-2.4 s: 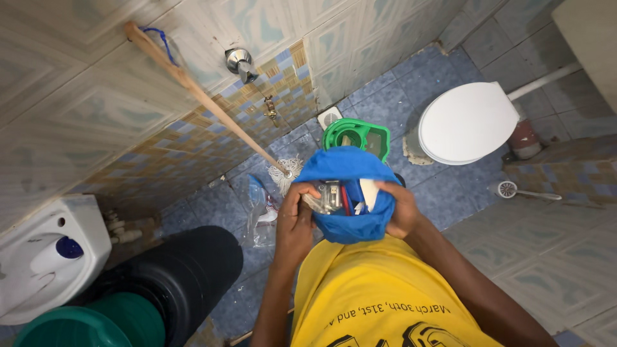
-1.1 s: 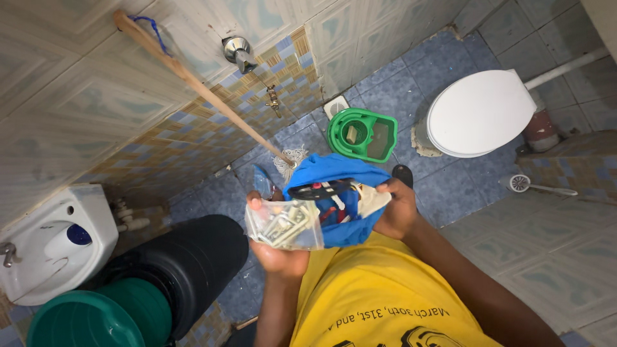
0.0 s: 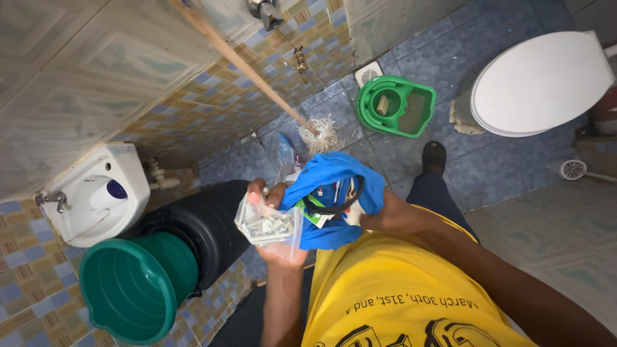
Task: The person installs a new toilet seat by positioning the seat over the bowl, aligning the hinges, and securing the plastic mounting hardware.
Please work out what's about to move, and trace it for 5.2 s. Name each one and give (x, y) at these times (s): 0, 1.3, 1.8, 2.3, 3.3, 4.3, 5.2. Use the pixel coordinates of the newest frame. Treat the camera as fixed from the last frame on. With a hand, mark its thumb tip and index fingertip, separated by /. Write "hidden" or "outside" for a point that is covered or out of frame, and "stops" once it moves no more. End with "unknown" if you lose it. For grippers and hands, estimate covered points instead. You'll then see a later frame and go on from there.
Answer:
blue fabric bag: (333, 198) (321, 210) (312, 231) (311, 234) (312, 212) (309, 226) (317, 226)
small clear bag of metal hardware: (270, 225) (258, 241) (248, 266) (248, 281) (246, 261) (247, 235) (280, 241)
left hand: (249, 206)/(255, 202) (232, 230)/(240, 219) (233, 245)/(239, 242) (237, 266)/(246, 254) (221, 249)/(230, 232) (228, 244)/(223, 233) (262, 245)/(267, 236)
right hand: (356, 220)/(344, 185) (355, 226)/(344, 205) (330, 232)/(316, 220) (330, 213)/(319, 209) (341, 209)/(330, 183) (347, 190)/(329, 197) (346, 194)/(337, 205)

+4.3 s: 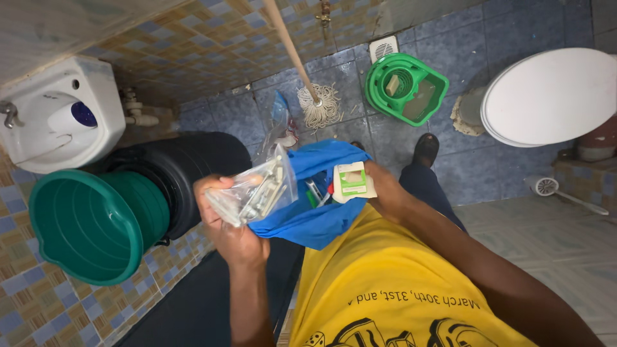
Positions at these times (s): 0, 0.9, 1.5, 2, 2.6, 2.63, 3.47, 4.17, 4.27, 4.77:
blue fabric bag: (313, 195) (320, 195) (329, 169) (329, 132) (319, 120) (319, 120) (328, 121) (325, 129) stops
small clear bag of metal hardware: (253, 193) (285, 205) (315, 170) hidden hidden hidden hidden hidden hidden hidden
small thin screwdriver: hidden hidden hidden hidden (297, 129) (297, 129) (297, 129) (317, 135) (320, 136) (336, 140)
left hand: (231, 199)/(224, 186) (265, 207)/(273, 198) (313, 169)/(315, 167) (321, 141)/(323, 137) (323, 124)/(315, 123) (323, 123)/(316, 123) (298, 125)/(296, 123) (309, 128)/(304, 131) (308, 129)/(303, 134) (340, 140)/(340, 143)
right hand: (359, 162)/(337, 167) (352, 168)/(340, 177) (343, 157)/(344, 161) (340, 125)/(338, 123) (331, 117)/(330, 115) (332, 117)/(330, 116) (345, 129)/(347, 129) (355, 134)/(354, 134) (356, 132)/(354, 132) (392, 133)/(391, 133)

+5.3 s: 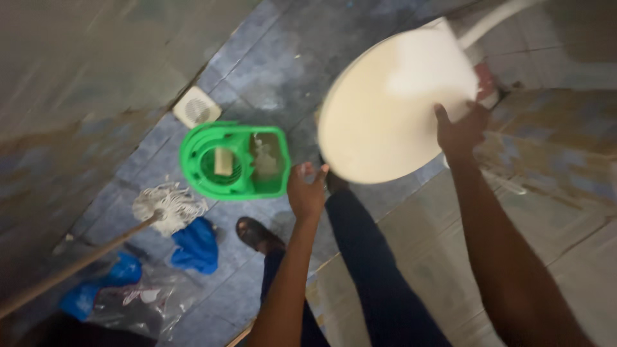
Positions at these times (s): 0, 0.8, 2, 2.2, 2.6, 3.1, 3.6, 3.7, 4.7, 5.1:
white toilet seat with lid: (397, 104) (380, 138) (381, 222) (388, 225) (416, 212) (424, 233) (397, 235) (401, 232) (422, 192) (420, 183)
small thin screwdriver: hidden hidden hidden hidden hidden hidden hidden hidden (422, 202) (466, 221)
left hand: (324, 168)/(308, 167) (341, 204)/(322, 199) (309, 312)/(310, 310) (313, 317)/(311, 308) (327, 301)/(321, 289) (348, 297)/(340, 281) (328, 270)/(326, 261) (324, 267)/(323, 258) (409, 214)/(406, 205) (463, 217)/(444, 217)
right hand: (435, 108)/(465, 103) (463, 73)/(465, 79) (533, 201)/(508, 168) (552, 216)/(523, 174) (614, 232)/(603, 164) outside/(592, 150) (557, 168)/(549, 153) (546, 166)/(529, 155) (460, 179)/(456, 175) (464, 190)/(455, 181)

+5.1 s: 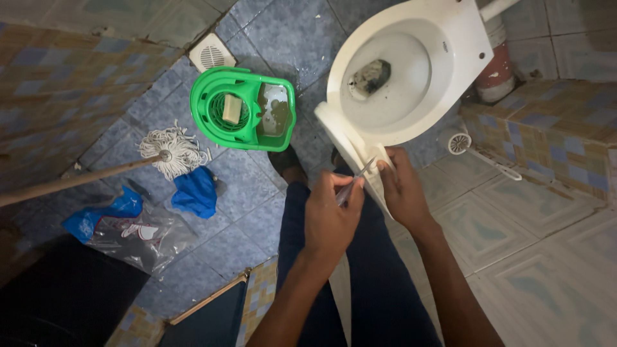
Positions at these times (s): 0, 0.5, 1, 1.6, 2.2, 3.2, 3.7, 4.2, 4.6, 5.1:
white toilet seat with lid: (355, 154) (356, 154) (352, 153) (350, 151) (349, 152) (356, 151) (412, 105) (395, 77) (384, 83) (387, 71)
small thin screwdriver: (355, 180) (360, 178) (363, 170) (351, 174) (348, 171) (321, 130) (311, 113) (321, 109) (320, 123) hidden
left hand: (363, 181)/(348, 179) (362, 182)/(352, 181) (362, 180)/(357, 179) (356, 172)/(352, 169) (353, 177)/(349, 169) (366, 170)/(362, 159) (323, 112)/(315, 111) (343, 112)/(326, 118) (336, 119)/(323, 117) (329, 119)/(327, 123)
right hand: (381, 163)/(378, 154) (383, 164)/(378, 154) (376, 164)/(375, 156) (371, 164)/(371, 156) (368, 167)/(367, 157) (385, 162)/(383, 157) (485, 42)/(482, 48) (469, 1)/outside (455, 15)/(489, 0) (450, 3)/outside

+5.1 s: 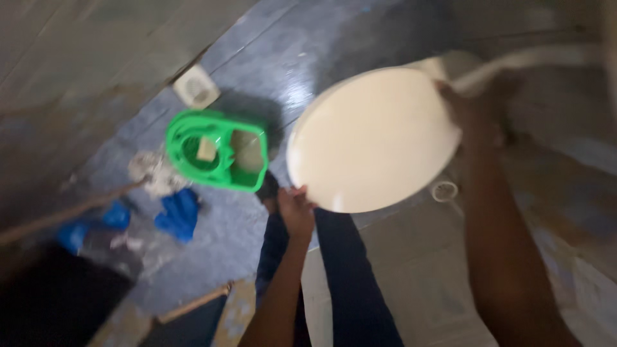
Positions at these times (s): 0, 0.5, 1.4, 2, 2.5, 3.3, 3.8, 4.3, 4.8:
white toilet seat with lid: (374, 138) (365, 140) (347, 148) stops
large clear plastic packaging with blue print: (116, 241) (116, 241) (116, 241) (116, 241) outside outside outside outside outside
left hand: (299, 189)/(298, 190) (299, 204)/(296, 200) (163, 243)/(160, 245) (111, 257)/(108, 257) outside (76, 286)/(79, 273) (108, 322)/(118, 304) outside outside
right hand: (441, 88)/(510, 70) (397, 118)/(411, 88) (127, 250)/(123, 245) (113, 251)/(116, 246) outside outside outside outside outside

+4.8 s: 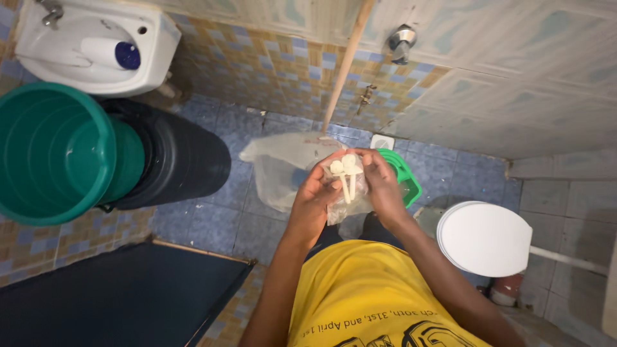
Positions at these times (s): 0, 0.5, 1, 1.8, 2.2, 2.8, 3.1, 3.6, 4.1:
large clear plastic packaging with blue print: (294, 173) (329, 155) (330, 180) (334, 190) (336, 191) (340, 198) (353, 198) (394, 249) outside
small packet of white plastic bolts: (346, 176) (393, 172) (401, 173) (402, 174) (401, 173) (394, 179) (404, 177) (451, 248) outside
left hand: (341, 182)/(343, 153) (391, 179)/(384, 135) (394, 180)/(390, 137) (396, 179)/(394, 152) (394, 177)/(398, 151) (393, 184)/(393, 165) (398, 186)/(405, 165) (452, 242)/(451, 232) outside
right hand: (366, 159)/(352, 153) (413, 176)/(401, 160) (403, 186)/(405, 175) (407, 182)/(405, 178) (413, 181)/(405, 184) (398, 186)/(399, 181) (405, 187)/(406, 178) (456, 256)/(453, 246) outside

